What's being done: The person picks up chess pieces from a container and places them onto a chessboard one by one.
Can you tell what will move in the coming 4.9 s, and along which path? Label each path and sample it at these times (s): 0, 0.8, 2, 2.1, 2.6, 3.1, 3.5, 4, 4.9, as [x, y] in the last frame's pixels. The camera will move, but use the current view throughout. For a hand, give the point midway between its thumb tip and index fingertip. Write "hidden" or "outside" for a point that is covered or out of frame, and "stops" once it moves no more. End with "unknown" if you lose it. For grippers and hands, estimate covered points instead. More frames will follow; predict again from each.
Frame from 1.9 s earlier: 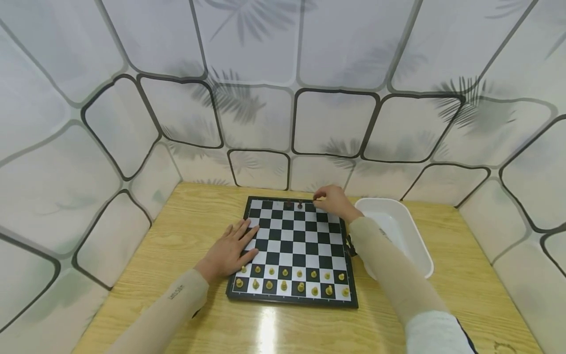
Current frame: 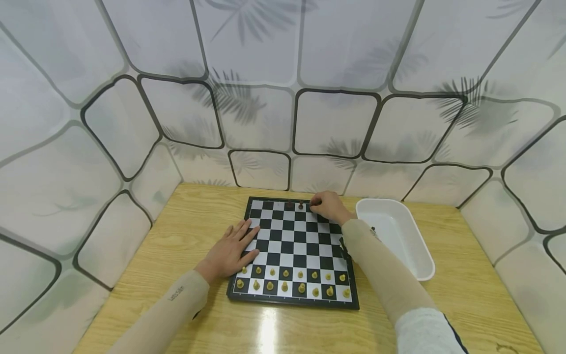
right hand: [310, 206] [310, 206] [345, 195] [352, 196] [373, 212] [374, 219] [373, 225] [373, 229] [370, 223]

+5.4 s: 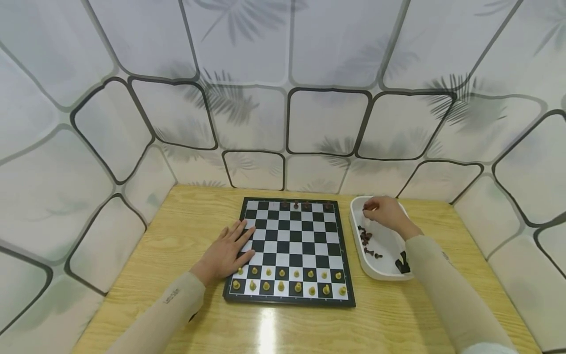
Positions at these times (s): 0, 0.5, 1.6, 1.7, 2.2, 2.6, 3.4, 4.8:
dark brown chess piece: [364, 209] [348, 200] [278, 191] [273, 191] [257, 196] [253, 199] stops
right hand: [362, 210] [346, 199] [277, 191] [271, 192] [257, 196] [252, 199] stops

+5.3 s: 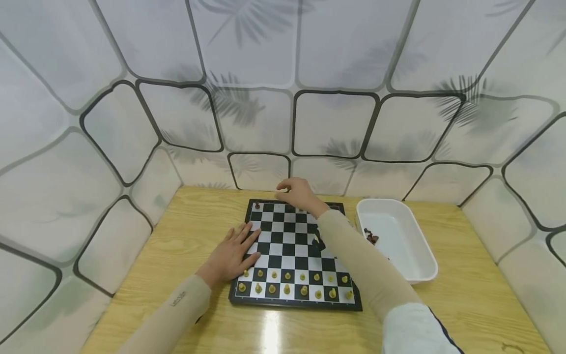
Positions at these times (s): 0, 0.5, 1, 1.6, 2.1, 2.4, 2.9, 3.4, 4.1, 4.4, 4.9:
right hand: [276, 191] [324, 193] [363, 208] [377, 228] [378, 236] [378, 236] [377, 238] [374, 239] [377, 241] [379, 240] [377, 228]

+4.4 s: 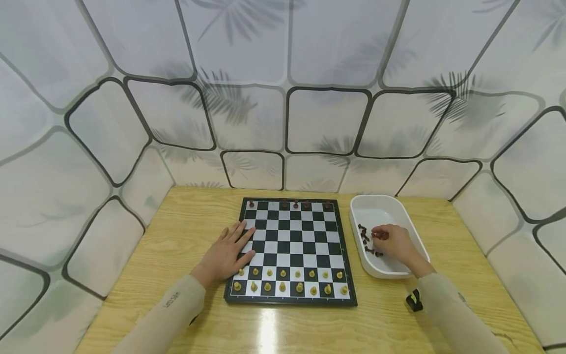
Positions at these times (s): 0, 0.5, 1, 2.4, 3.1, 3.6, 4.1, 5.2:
dark brown chess piece: [374, 235] [373, 224] [363, 218] [325, 196] [321, 194] [319, 196] [319, 200] [318, 205]
right hand: [372, 236] [370, 224] [362, 219] [324, 195] [320, 194] [319, 195] [318, 198] [318, 204]

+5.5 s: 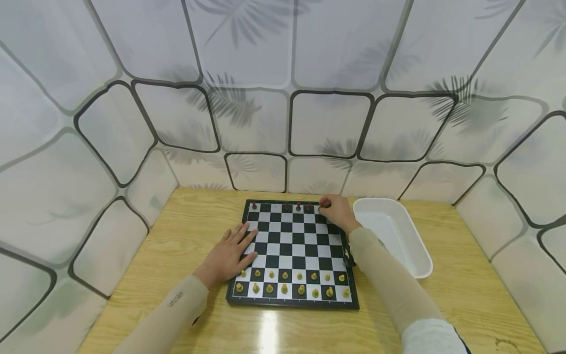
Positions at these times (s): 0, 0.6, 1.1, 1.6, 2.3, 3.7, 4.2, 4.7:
right hand: [320, 206] [319, 206] [322, 200] [347, 201] [365, 238] [366, 248] stops

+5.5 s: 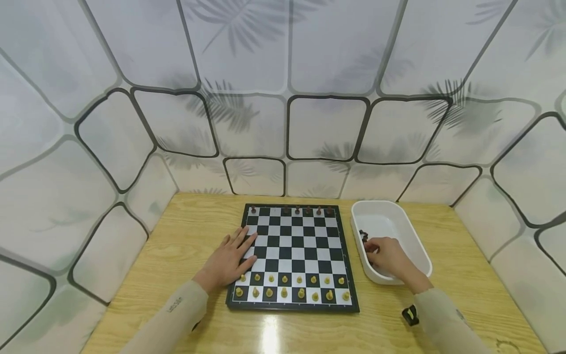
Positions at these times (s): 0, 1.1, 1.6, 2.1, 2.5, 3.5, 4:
dark brown chess pawn: [366, 246] [348, 216] [334, 211] [330, 214] [330, 217] stops
right hand: [364, 252] [346, 217] [334, 211] [330, 213] stops

